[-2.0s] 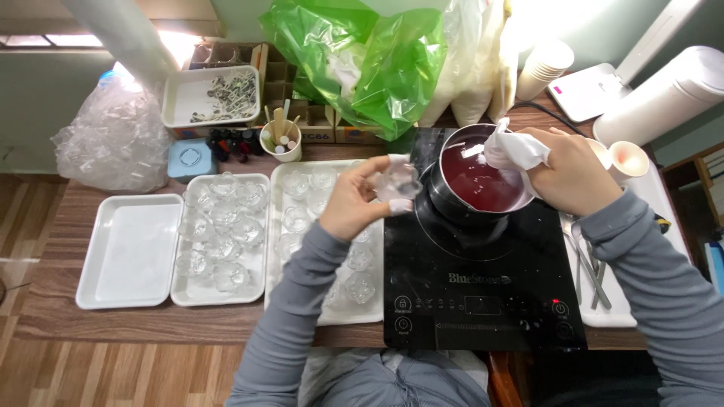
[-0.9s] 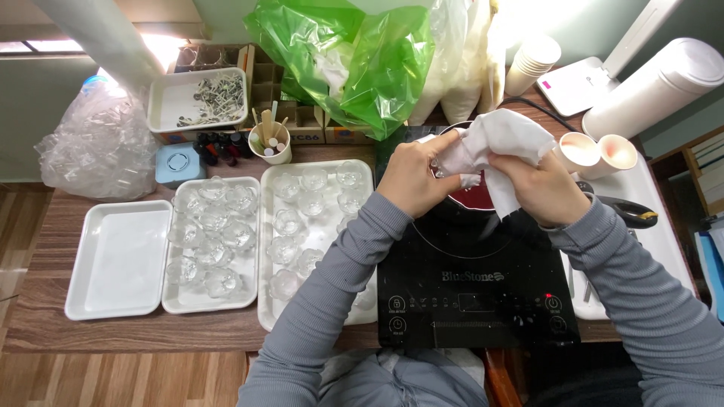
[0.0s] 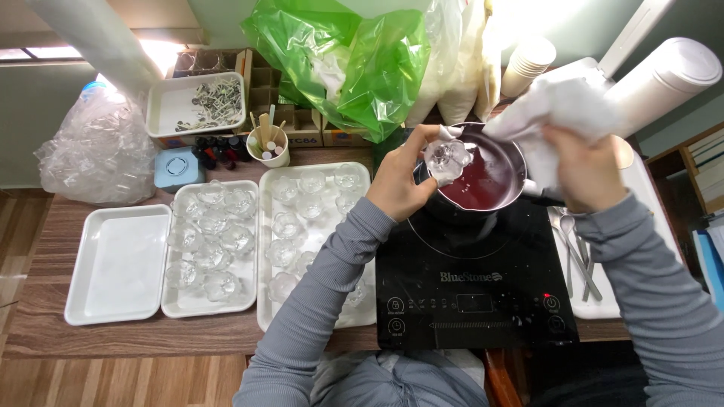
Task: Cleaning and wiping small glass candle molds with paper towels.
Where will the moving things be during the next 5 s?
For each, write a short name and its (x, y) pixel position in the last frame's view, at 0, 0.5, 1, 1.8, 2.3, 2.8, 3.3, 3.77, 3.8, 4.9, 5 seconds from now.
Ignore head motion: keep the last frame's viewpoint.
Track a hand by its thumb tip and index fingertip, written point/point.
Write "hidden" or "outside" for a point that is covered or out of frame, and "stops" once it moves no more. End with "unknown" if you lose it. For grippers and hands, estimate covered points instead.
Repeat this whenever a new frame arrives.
white paper towel: (557, 115) (541, 128) (389, 177) (372, 180) (376, 179) (371, 179) (372, 178) (382, 174) (384, 174) (511, 161) (513, 157)
small glass candle mold: (446, 159) (420, 158) (350, 204) (312, 235) (317, 236) hidden hidden hidden hidden hidden hidden
small glass candle mold: (307, 265) (307, 265) (307, 265) (307, 265) (307, 265) (307, 265) (307, 265) (332, 230) (331, 228) (472, 140) (473, 139)
left hand: (442, 177)/(441, 130) (429, 175)/(417, 142) (360, 225)/(345, 188) (316, 248)/(311, 218) (320, 251)/(310, 229) (360, 246)/(327, 233) (359, 248)/(330, 232) (329, 233)/(332, 219) (327, 230)/(336, 216) (474, 167)/(482, 139) (473, 162)/(482, 141)
right hand: (548, 132)/(544, 117) (536, 141)/(534, 116) (385, 187)/(377, 165) (376, 191)/(369, 174) (378, 188)/(370, 175) (373, 187)/(367, 171) (373, 188)/(367, 171) (385, 184)/(382, 158) (387, 184)/(383, 158) (504, 170)/(484, 136) (501, 167)/(488, 144)

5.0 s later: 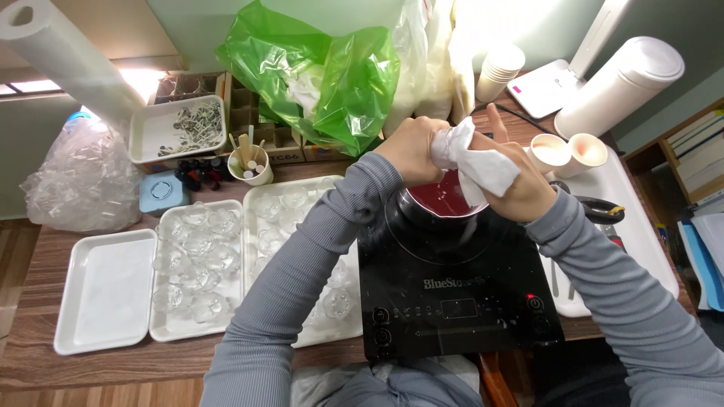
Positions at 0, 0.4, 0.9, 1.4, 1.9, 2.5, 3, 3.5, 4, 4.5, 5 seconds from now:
white paper towel: (480, 163) (467, 169) (475, 167) (483, 159) (485, 165) (443, 174) (453, 178) (460, 171) (465, 154) (469, 139) (474, 132)
small glass candle mold: (442, 147) (439, 147) (443, 144) (437, 138) (421, 151) (423, 154) (434, 153) (436, 151) (422, 140) (406, 144) (421, 169)
left hand: (444, 169)/(451, 148) (433, 166)/(448, 146) (440, 129)/(436, 127) (423, 123)/(426, 118) (435, 169)/(430, 132) (431, 155)/(431, 139) (429, 150)/(443, 132) (435, 135)/(437, 129) (407, 150)/(415, 121) (420, 160)/(408, 132) (432, 181)/(430, 149)
right hand: (469, 173)/(454, 151) (455, 181)/(449, 161) (471, 182)/(465, 167) (487, 175)/(472, 161) (473, 172)/(465, 159) (438, 181)/(440, 164) (446, 188)/(437, 177) (449, 190)/(452, 169) (475, 164)/(461, 143) (464, 150)/(461, 134) (464, 142)/(461, 120)

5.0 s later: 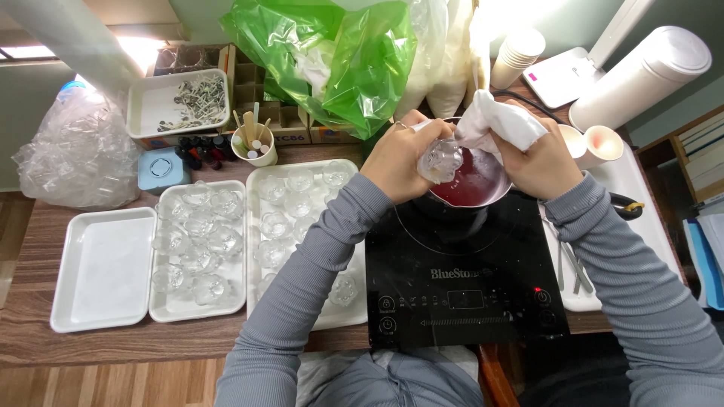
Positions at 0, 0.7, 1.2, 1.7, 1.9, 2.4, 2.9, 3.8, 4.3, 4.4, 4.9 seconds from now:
white paper towel: (498, 121) (509, 111) (503, 112) (508, 110) (509, 110) (509, 115) (512, 111) (529, 104) (505, 161) (482, 174) (467, 182)
small glass candle mold: (440, 159) (444, 168) (447, 173) (447, 170) (451, 170) (449, 172) (460, 178) (454, 176) (446, 159) (442, 162) (449, 165)
left hand: (450, 172)/(450, 137) (447, 178)/(453, 148) (440, 178)/(454, 151) (434, 176)/(453, 144) (437, 180)/(454, 150) (435, 180)/(453, 144) (438, 182)/(465, 150) (441, 183)/(458, 153) (458, 181)/(442, 139) (465, 178)/(445, 134) (469, 183)/(459, 154)
right hand: (487, 132)/(485, 107) (501, 120)/(494, 101) (501, 121)/(494, 103) (507, 116)/(501, 101) (508, 117)/(501, 102) (517, 114)/(501, 101) (522, 104)/(506, 92) (539, 100)/(522, 89) (499, 161)/(494, 142) (475, 189)/(466, 151) (463, 191)/(464, 181)

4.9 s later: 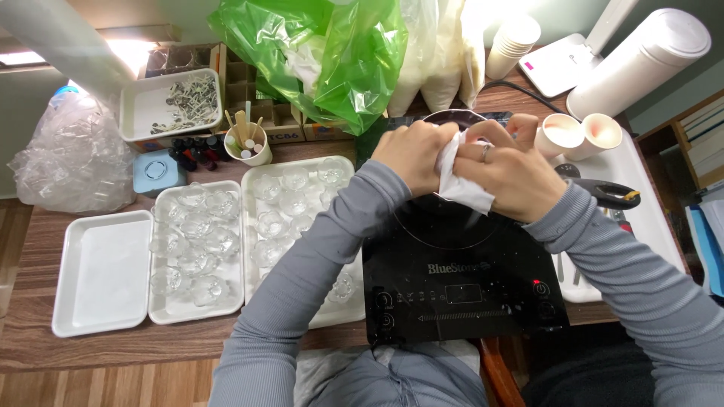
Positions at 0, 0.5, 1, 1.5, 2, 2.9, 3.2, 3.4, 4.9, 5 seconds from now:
white paper towel: (462, 175) (492, 163) (476, 160) (472, 163) (483, 150) (361, 193) (348, 204) (349, 204) (337, 210) (337, 210)
small glass candle mold: (442, 158) (458, 146) (453, 155) (453, 146) (439, 135) (305, 199) (310, 231) (314, 230) (275, 272) (275, 272)
left hand: (463, 177)/(453, 148) (463, 124)/(465, 111) (451, 159)/(448, 143) (450, 130)/(447, 125) (417, 133)/(425, 119) (341, 213)/(310, 170) (331, 243)/(314, 209) (337, 244)/(318, 211) (260, 239)/(245, 228) (255, 240)/(239, 226)
right hand: (458, 184)/(458, 174) (479, 165)/(463, 141) (471, 167)/(462, 163) (479, 156)/(473, 157) (478, 157)/(479, 158) (357, 211)/(348, 190) (346, 220)/(337, 199) (344, 218)/(336, 200) (339, 210)/(328, 202) (337, 213)/(326, 204)

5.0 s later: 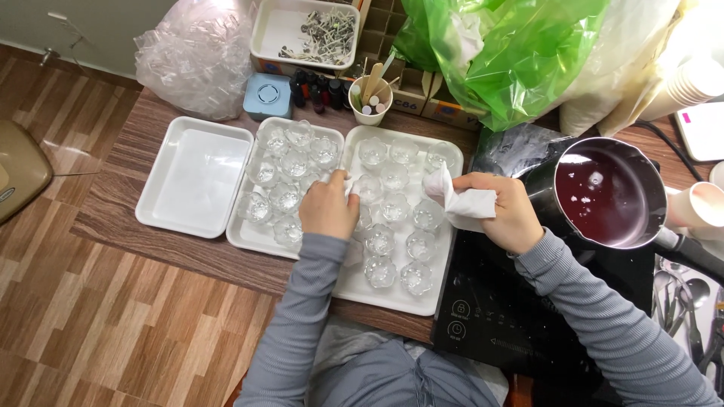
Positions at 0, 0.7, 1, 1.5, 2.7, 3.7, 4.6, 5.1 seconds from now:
white paper towel: (460, 198) (451, 208) (459, 210) (490, 221) outside outside (647, 187) (648, 194)
small glass candle mold: (361, 217) (361, 217) (365, 213) (403, 218) (696, 164) (648, 146) (636, 160) (636, 164)
left hand: (354, 196)/(343, 177) (367, 240)/(341, 200) (368, 236)/(351, 199) (411, 241)/(394, 191) (681, 160)/(705, 135) (641, 126)/(663, 121) (614, 172)/(641, 146) (615, 164)/(646, 145)
right hand: (461, 201)/(450, 188) (449, 211)/(438, 199) (457, 219)/(445, 203) (489, 227)/(473, 207) (702, 206)/(714, 182) (688, 200)/(702, 167) (647, 184)/(647, 176) (626, 194)/(629, 182)

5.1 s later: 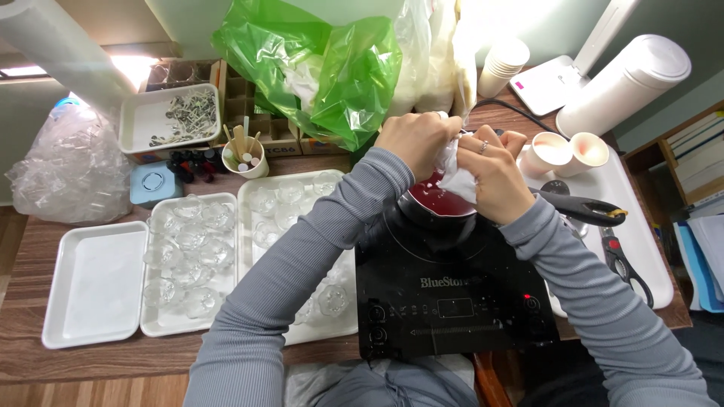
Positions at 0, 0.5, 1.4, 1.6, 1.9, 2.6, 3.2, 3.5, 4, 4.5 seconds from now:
white paper towel: (457, 172) (457, 170) (514, 133) (517, 138) (505, 135) (498, 128) (495, 126) (499, 127) (498, 129) (458, 195)
small glass candle mold: (445, 151) (440, 153) (419, 130) (420, 131) (418, 135) (432, 179) (436, 180) (437, 176) (434, 178) (412, 171)
left hand: (434, 155)/(446, 135) (433, 149)/(437, 139) (441, 161)/(425, 112) (439, 158)/(422, 119) (435, 161)/(425, 126) (436, 197)/(454, 142) (436, 198)/(446, 156) (437, 194)/(449, 150) (437, 194)/(441, 158) (435, 186)/(425, 153)
right hand: (443, 178)/(441, 167) (459, 173)/(452, 165) (533, 121)/(518, 108) (524, 125)/(501, 110) (496, 149)/(494, 111) (473, 143)/(479, 122) (483, 124)/(483, 114) (485, 123)/(482, 108) (489, 125)/(492, 107) (442, 187)/(442, 172)

